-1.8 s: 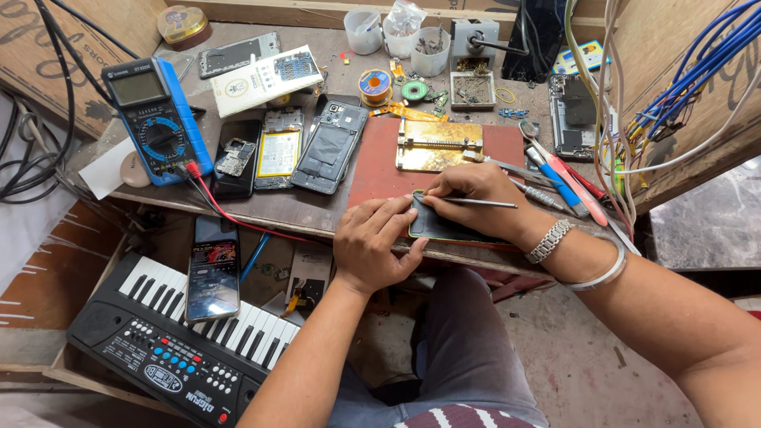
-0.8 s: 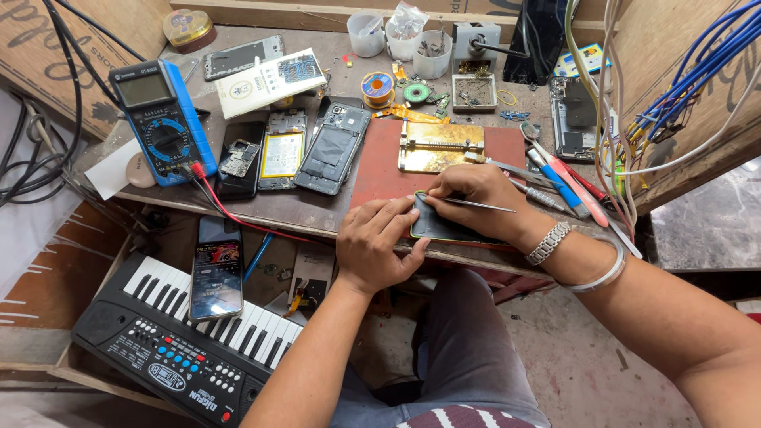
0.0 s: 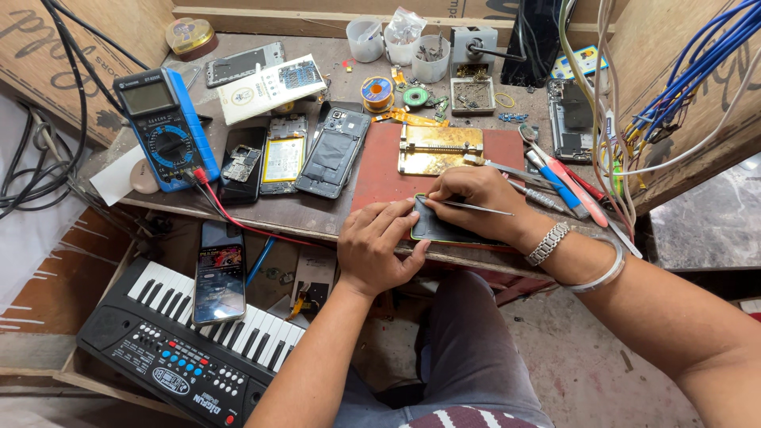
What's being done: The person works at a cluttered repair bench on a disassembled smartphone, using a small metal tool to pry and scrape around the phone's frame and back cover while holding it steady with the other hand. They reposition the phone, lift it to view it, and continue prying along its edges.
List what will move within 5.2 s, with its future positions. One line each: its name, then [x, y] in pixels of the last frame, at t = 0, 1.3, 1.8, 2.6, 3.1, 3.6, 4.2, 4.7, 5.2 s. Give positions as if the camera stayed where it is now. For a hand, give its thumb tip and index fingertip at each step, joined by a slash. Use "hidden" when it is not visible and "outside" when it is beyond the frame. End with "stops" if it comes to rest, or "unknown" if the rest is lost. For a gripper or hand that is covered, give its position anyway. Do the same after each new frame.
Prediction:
left hand: [425, 238]/[415, 213] [423, 236]/[409, 212] [393, 224]/[390, 226] [419, 248]/[408, 236] [415, 251]/[403, 242] stops

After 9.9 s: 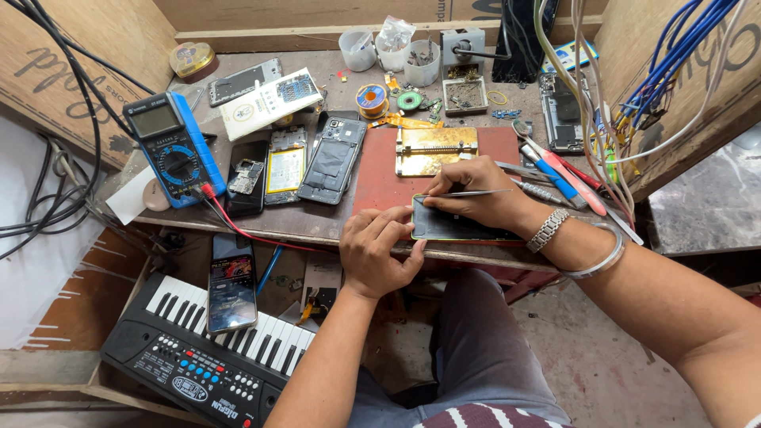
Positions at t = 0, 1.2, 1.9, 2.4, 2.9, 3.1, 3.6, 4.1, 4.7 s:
thin metal scraping tool: [470, 194] [495, 186] [513, 186] [535, 187] [504, 322] [475, 374] [470, 400] [568, 244] [547, 224]
right hand: [429, 202]/[441, 198] [453, 188]/[462, 179] [467, 187]/[477, 177] [480, 175]/[495, 164] [461, 329]/[471, 313] [435, 378]/[445, 359] [424, 395]/[433, 382] [521, 237]/[525, 223] [509, 226]/[507, 213]

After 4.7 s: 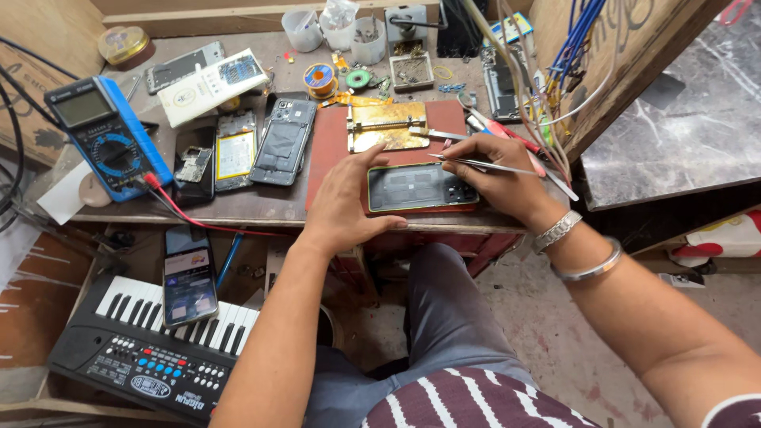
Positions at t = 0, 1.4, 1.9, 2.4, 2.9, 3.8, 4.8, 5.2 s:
thin metal scraping tool: [483, 164] [465, 156] [456, 159] [467, 150] [455, 161] [468, 151] [453, 174] [456, 169]
black phone back cover with green rim: [422, 187] [411, 184] stops
left hand: [402, 225]/[381, 141] [390, 206]/[376, 148] [389, 206]/[377, 156] [387, 207]/[375, 153] [387, 206]/[376, 153] [389, 208]/[375, 157] [389, 208]/[378, 160] [388, 210]/[375, 164]
right hand: [449, 169]/[447, 157] [429, 167]/[428, 162] [421, 169]/[420, 163] [426, 164]/[426, 157] [420, 168]/[422, 161] stops

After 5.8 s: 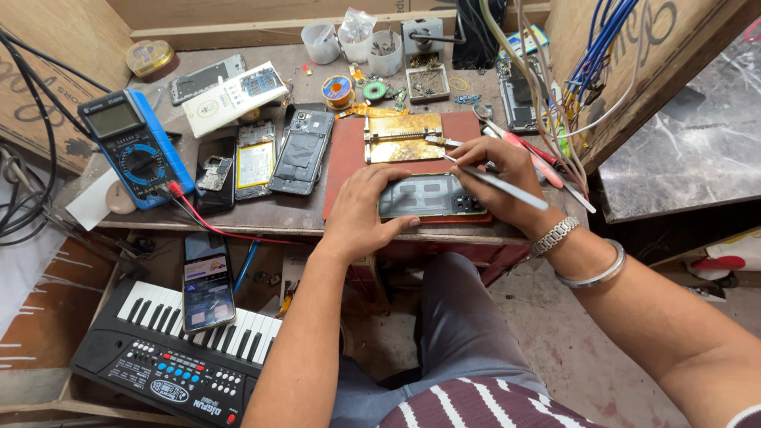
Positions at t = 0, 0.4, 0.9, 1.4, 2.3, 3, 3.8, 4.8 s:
thin metal scraping tool: [497, 183] [495, 255] [507, 181] [491, 157] [478, 160] [485, 146] [476, 157] [475, 157]
left hand: [416, 221]/[404, 175] [425, 241]/[421, 223] [405, 259]/[400, 264] [411, 213]/[396, 166] [406, 209]/[386, 161] [405, 209]/[385, 165] [406, 211]/[387, 166] [406, 210]/[387, 171]
right hand: [456, 171]/[463, 166] [450, 254]/[454, 246] [470, 198]/[476, 189] [451, 173]/[453, 166] [442, 174]/[445, 167] [441, 165]/[445, 162] [436, 173]/[441, 168] [434, 175]/[441, 168]

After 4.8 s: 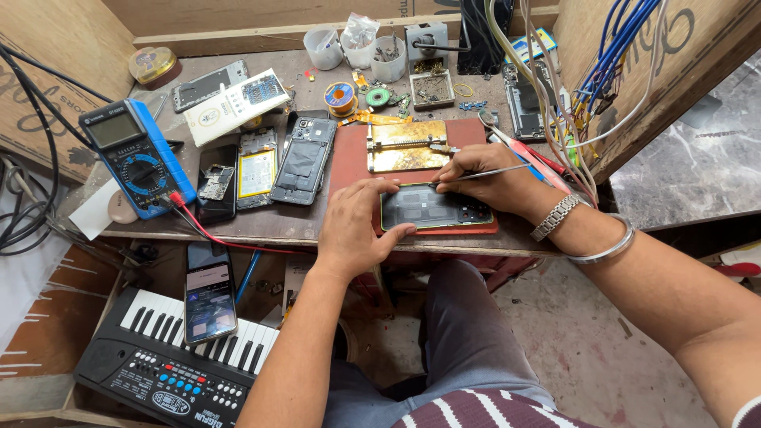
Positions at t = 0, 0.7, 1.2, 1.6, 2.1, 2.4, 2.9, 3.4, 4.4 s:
right hand: [442, 191]/[449, 184] [447, 186]/[450, 179] [442, 190]/[451, 186] [439, 190]/[444, 182] [441, 186]/[449, 182] [440, 185]/[445, 181] [431, 190]/[438, 184] [428, 189]/[434, 181] [445, 179]/[445, 171]

